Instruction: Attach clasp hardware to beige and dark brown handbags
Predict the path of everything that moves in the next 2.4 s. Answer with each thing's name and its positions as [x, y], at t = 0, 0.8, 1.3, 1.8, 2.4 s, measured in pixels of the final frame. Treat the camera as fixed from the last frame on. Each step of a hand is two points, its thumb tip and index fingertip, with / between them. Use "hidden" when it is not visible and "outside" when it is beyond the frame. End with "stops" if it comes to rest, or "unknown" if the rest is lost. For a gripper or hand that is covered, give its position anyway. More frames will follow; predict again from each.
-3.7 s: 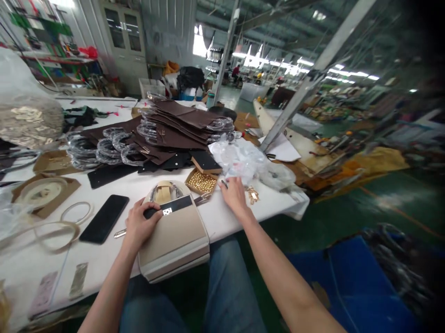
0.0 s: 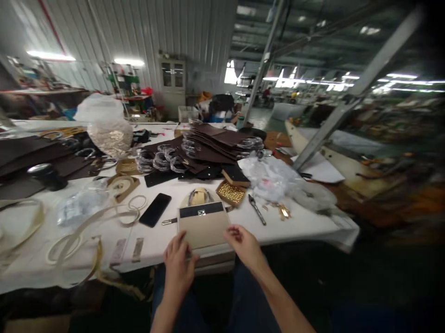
dark brown handbag panel with beige lining: [204, 230] [204, 230] [208, 232] [248, 219] [203, 239]
left hand: [192, 254]/[191, 253] [189, 248]/[187, 246] [197, 248]/[194, 244] [233, 283]/[229, 225] [184, 209]/[184, 205]
right hand: [226, 232]/[230, 229] [220, 226]/[219, 215] [228, 231]/[225, 220] [239, 264]/[248, 229] [191, 245]/[192, 233]

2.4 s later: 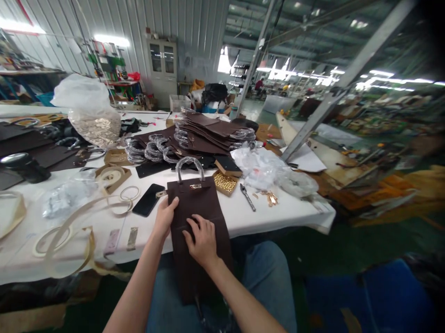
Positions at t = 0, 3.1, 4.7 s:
dark brown handbag panel with beige lining: [198, 227] [186, 227] [185, 229]
left hand: [180, 199]/[179, 195] [160, 206]/[164, 216] [156, 211]/[163, 223]
right hand: [187, 233]/[187, 222] [172, 204]/[173, 201] [168, 207]/[165, 209]

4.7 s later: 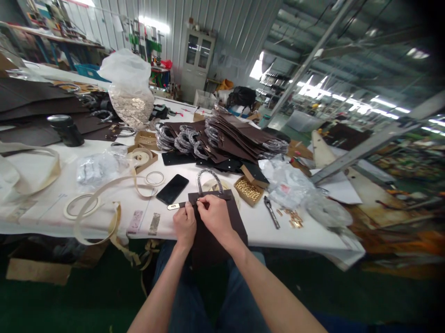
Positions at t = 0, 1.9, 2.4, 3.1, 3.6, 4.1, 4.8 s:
dark brown handbag panel with beige lining: [216, 229] hidden hidden [216, 233] [230, 230] [224, 231] [228, 232]

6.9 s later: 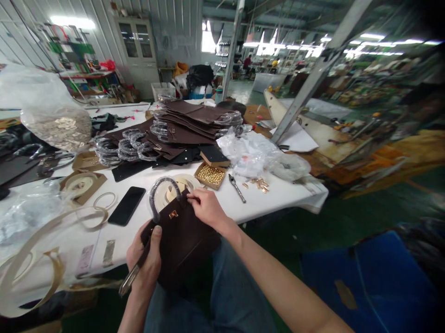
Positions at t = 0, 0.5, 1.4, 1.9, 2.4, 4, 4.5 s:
dark brown handbag panel with beige lining: [183, 240] [185, 241] [177, 251] [171, 259] [174, 264] [189, 249] [288, 316]
left hand: [157, 227]/[154, 222] [162, 230]/[156, 222] [148, 241]/[149, 237] [141, 256]/[142, 245] [139, 252]/[139, 252] outside/[171, 246] unknown
right hand: [191, 199]/[187, 201] [190, 200]/[193, 193] [193, 211]/[193, 206] [186, 218]/[190, 215] [186, 219]/[183, 218] [161, 298]/[177, 250] outside

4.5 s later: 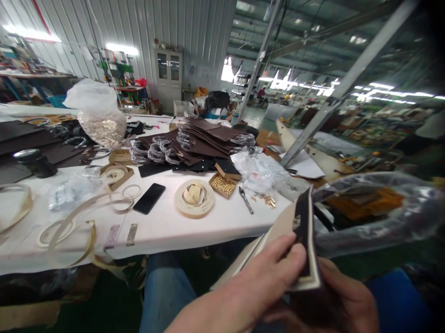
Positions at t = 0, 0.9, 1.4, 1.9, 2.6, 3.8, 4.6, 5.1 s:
dark brown handbag panel with beige lining: [292, 245] [225, 248] [215, 207] [204, 216] [202, 221] [201, 225] [208, 217] [208, 217]
left hand: [306, 303]/[298, 238] [190, 218]/[199, 212] [177, 190]/[182, 189] [181, 186]/[181, 192] [183, 189]/[180, 185] [185, 191]/[186, 191] [192, 190]/[192, 190] unknown
right hand: [264, 291]/[290, 262] [250, 195]/[242, 189] [248, 172]/[241, 167] [216, 184]/[214, 186] [213, 189]/[214, 189] [278, 211]/[276, 211] [246, 179]/[247, 178] [245, 182]/[243, 180]

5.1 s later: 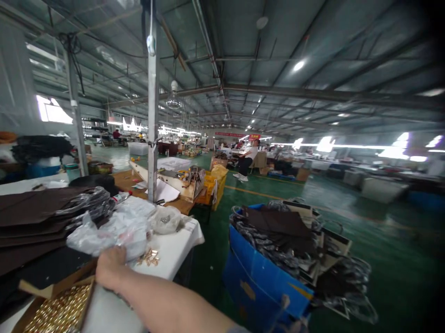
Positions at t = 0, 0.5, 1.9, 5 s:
right hand: [99, 267]/[97, 266] [99, 268]/[93, 267] [94, 278]/[89, 277] unknown

